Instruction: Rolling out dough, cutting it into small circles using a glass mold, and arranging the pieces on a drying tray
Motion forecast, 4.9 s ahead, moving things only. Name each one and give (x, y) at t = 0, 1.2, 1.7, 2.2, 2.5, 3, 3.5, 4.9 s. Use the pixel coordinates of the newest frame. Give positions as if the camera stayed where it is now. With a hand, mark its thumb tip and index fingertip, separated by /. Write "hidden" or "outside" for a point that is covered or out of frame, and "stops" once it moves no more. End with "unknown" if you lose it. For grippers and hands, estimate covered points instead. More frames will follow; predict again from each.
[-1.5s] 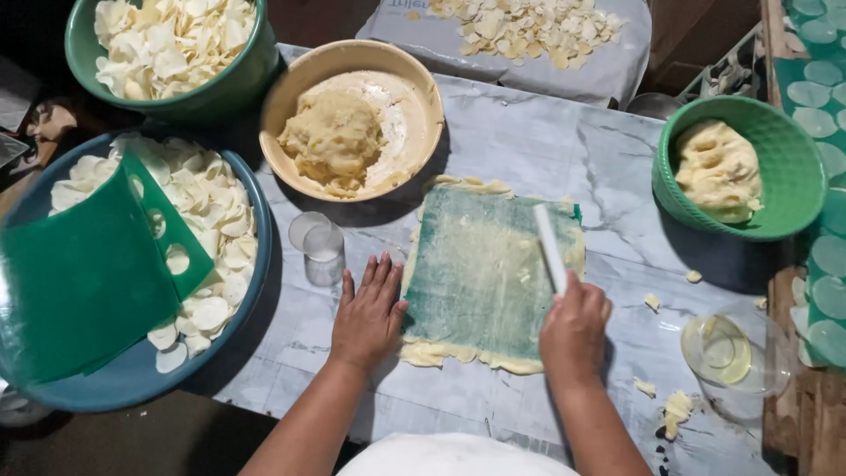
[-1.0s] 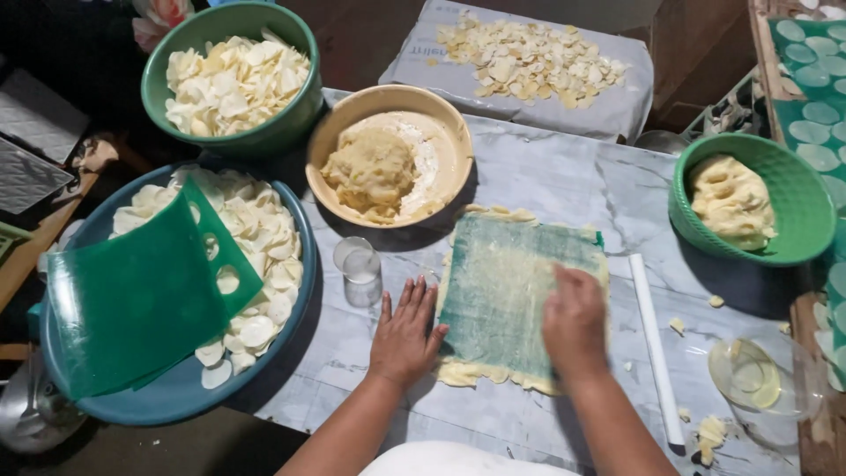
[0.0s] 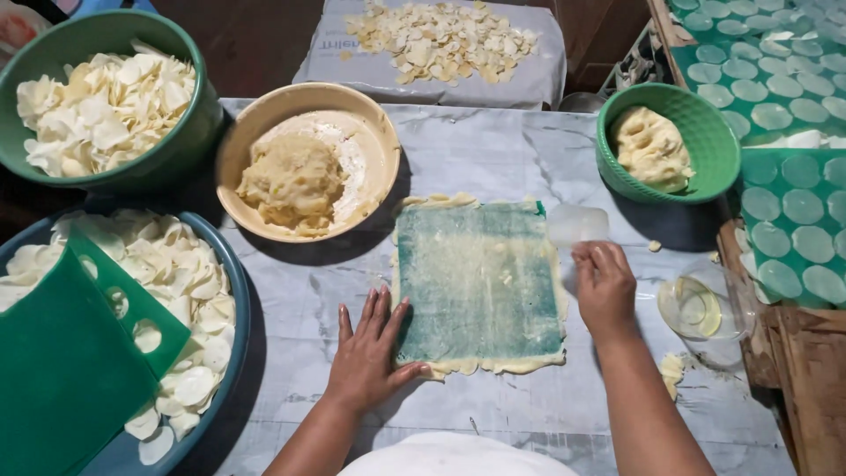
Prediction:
small clear cup used as a cutter: (578, 226) hidden hidden (536, 250) (532, 253) (529, 252) (554, 282) (554, 325)
left hand: (431, 368)/(405, 299) (420, 356)/(397, 298) (421, 358)/(398, 301) (420, 353)/(398, 298) (421, 352)/(399, 297) (423, 352)/(401, 297) (426, 351)/(401, 296) (430, 351)/(405, 297)
right hand: (583, 261)/(579, 254) (510, 200)/(512, 201) (512, 203)/(514, 203) (527, 265)/(547, 229) (521, 261)/(540, 230) (516, 261)/(533, 235) (544, 297)/(566, 261) (544, 342)/(562, 303)

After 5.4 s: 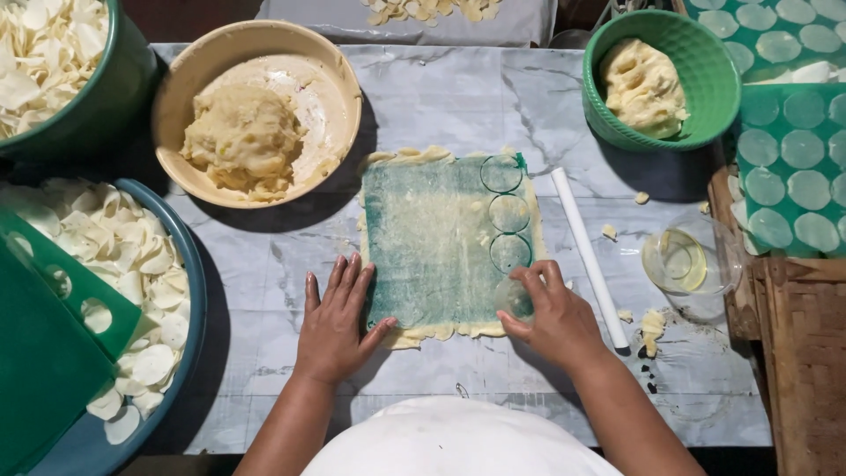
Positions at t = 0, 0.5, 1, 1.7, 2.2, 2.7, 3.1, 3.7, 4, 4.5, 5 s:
small clear cup used as a cutter: (516, 296) (510, 297) (488, 309) (462, 301) (480, 275) (466, 263) (459, 260) (477, 224) (469, 226) (457, 221) (456, 221)
right hand: (505, 317)/(515, 279) (500, 315)/(509, 284) (478, 327)/(487, 286) (450, 318)/(456, 287) (475, 300)/(481, 259) (453, 283)/(459, 245) (450, 277)/(455, 247) (473, 248)/(478, 208) (463, 247)/(468, 204) (451, 240)/(451, 208) (452, 240)/(450, 206)

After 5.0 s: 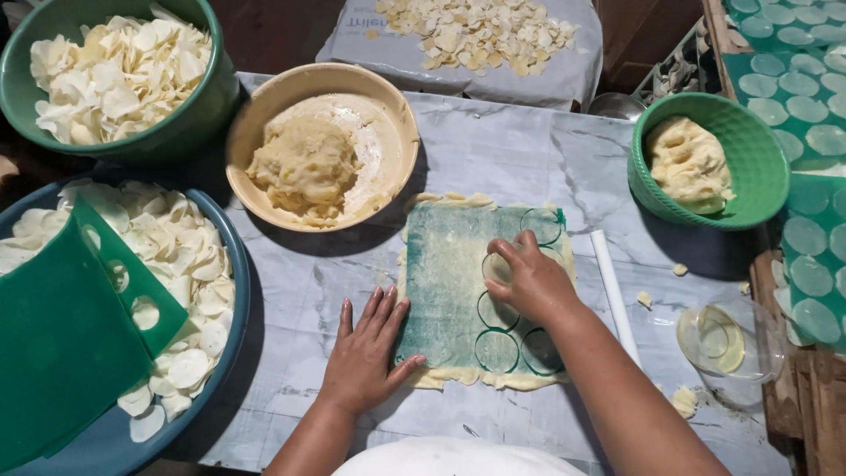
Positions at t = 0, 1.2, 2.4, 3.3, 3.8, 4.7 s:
small clear cup used as a cutter: (498, 268) (494, 226) (462, 222) (461, 252) (460, 255) (467, 295)
right hand: (493, 286)/(493, 252) (486, 239)/(493, 203) (457, 239)/(463, 204) (451, 272)/(460, 232) (457, 274)/(458, 238) (455, 314)/(461, 275)

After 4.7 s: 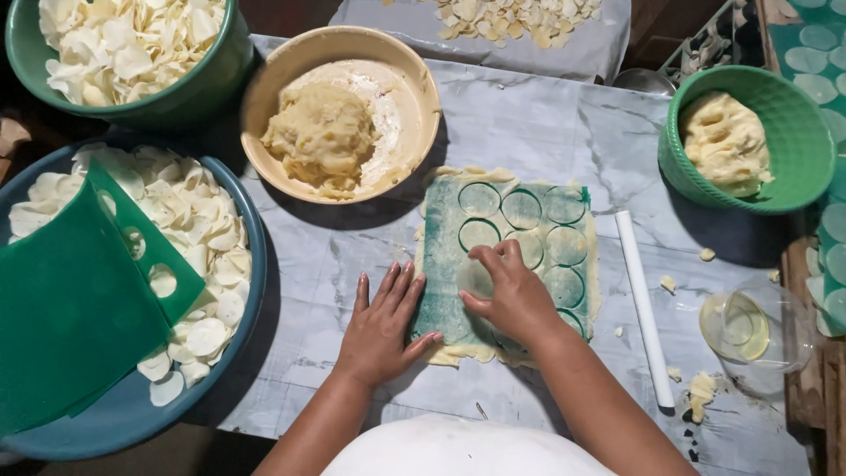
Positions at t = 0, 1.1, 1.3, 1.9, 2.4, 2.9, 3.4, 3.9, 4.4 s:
small clear cup used as a cutter: (477, 278) (480, 332) (477, 331) (462, 319) (456, 260) (427, 243) (427, 241) (453, 189) (432, 198)
left hand: (442, 336)/(422, 276) (438, 328)/(423, 274) (433, 322)/(425, 275) (423, 314)/(427, 275) stops
right hand: (464, 296)/(473, 258) (475, 349)/(478, 303) (469, 346)/(473, 302) (466, 332)/(465, 297) (470, 281)/(473, 234) (440, 267)/(440, 228) (432, 263)/(438, 232) (463, 218)/(466, 170) (447, 231)/(442, 187)

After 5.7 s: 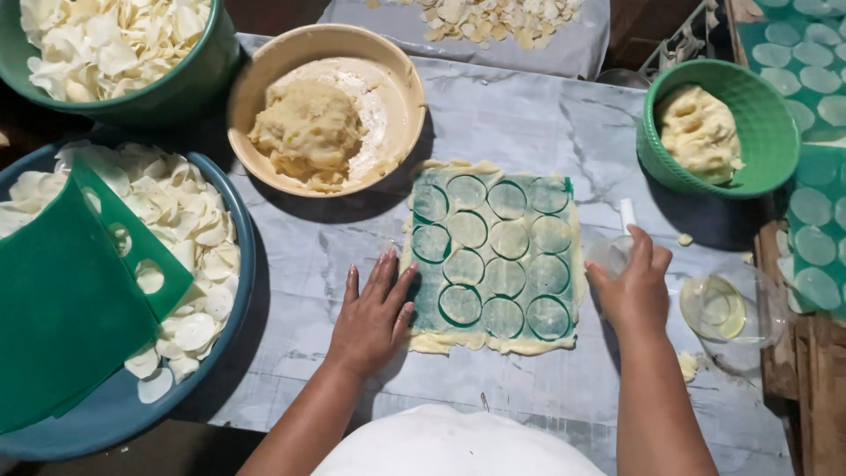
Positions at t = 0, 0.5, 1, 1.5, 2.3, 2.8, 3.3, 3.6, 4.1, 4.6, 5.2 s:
small clear cup used as a cutter: (609, 259) (627, 263) (627, 263) (627, 263) (629, 268) (621, 230) (615, 232) stops
bunch of dough trimmings: hidden (542, 347) (539, 347) (572, 353) (602, 297) (582, 296) (561, 296) (585, 265) (574, 231) (571, 220) (575, 210)
left hand: (413, 304)/(417, 264) (410, 309)/(412, 267) (413, 312)/(414, 271) (410, 310)/(411, 269) (408, 293)/(409, 255) (383, 285)/(365, 252) (399, 293)/(374, 257) stops
right hand: (590, 269)/(633, 230) (559, 297)/(560, 293) (541, 329)/(539, 320) (594, 362)/(593, 354) (607, 281)/(617, 274) (621, 250)/(622, 241) (554, 309)/(565, 286) (582, 275)/(590, 263) (589, 228)/(592, 217) (595, 172)/(592, 176) (591, 192)/(596, 182)

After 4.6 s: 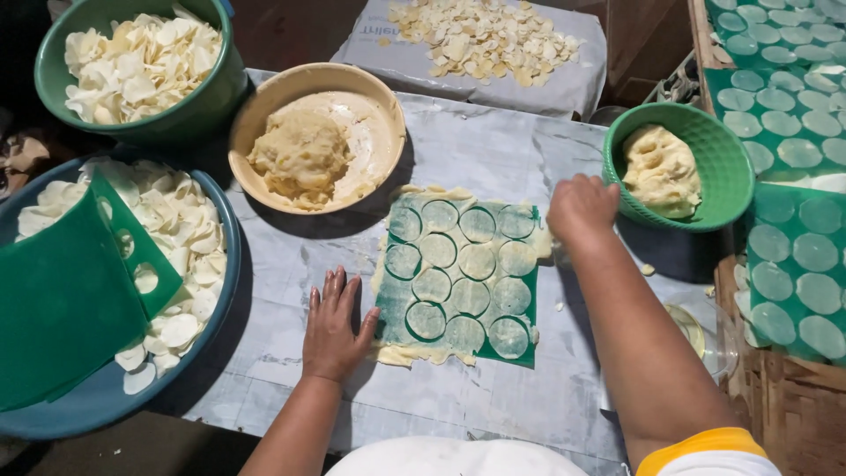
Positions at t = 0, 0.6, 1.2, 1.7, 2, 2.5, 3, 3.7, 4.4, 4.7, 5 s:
bunch of dough trimmings: (545, 241) (547, 230) (539, 205) (502, 195) (478, 172) (467, 180) (429, 182) (412, 181) (415, 166) (360, 226) (362, 263)
left hand: (380, 311)/(358, 277) (375, 312)/(354, 277) (376, 312)/(355, 277) (376, 313)/(355, 277) (375, 312)/(354, 276) (376, 311)/(354, 276) (377, 311)/(357, 274) (372, 304)/(360, 270) (372, 281)/(361, 250) (346, 255)/(338, 231) (359, 287)/(356, 259)
right hand: (564, 195)/(563, 199) (561, 214)/(567, 205) (548, 214)/(554, 204) (506, 203)/(511, 196) (480, 180)/(482, 179) (468, 187)/(474, 179) (436, 185)/(446, 167) (413, 186)/(423, 172) (422, 167)/(428, 163) (373, 240)/(372, 229) (374, 322)/(353, 292)

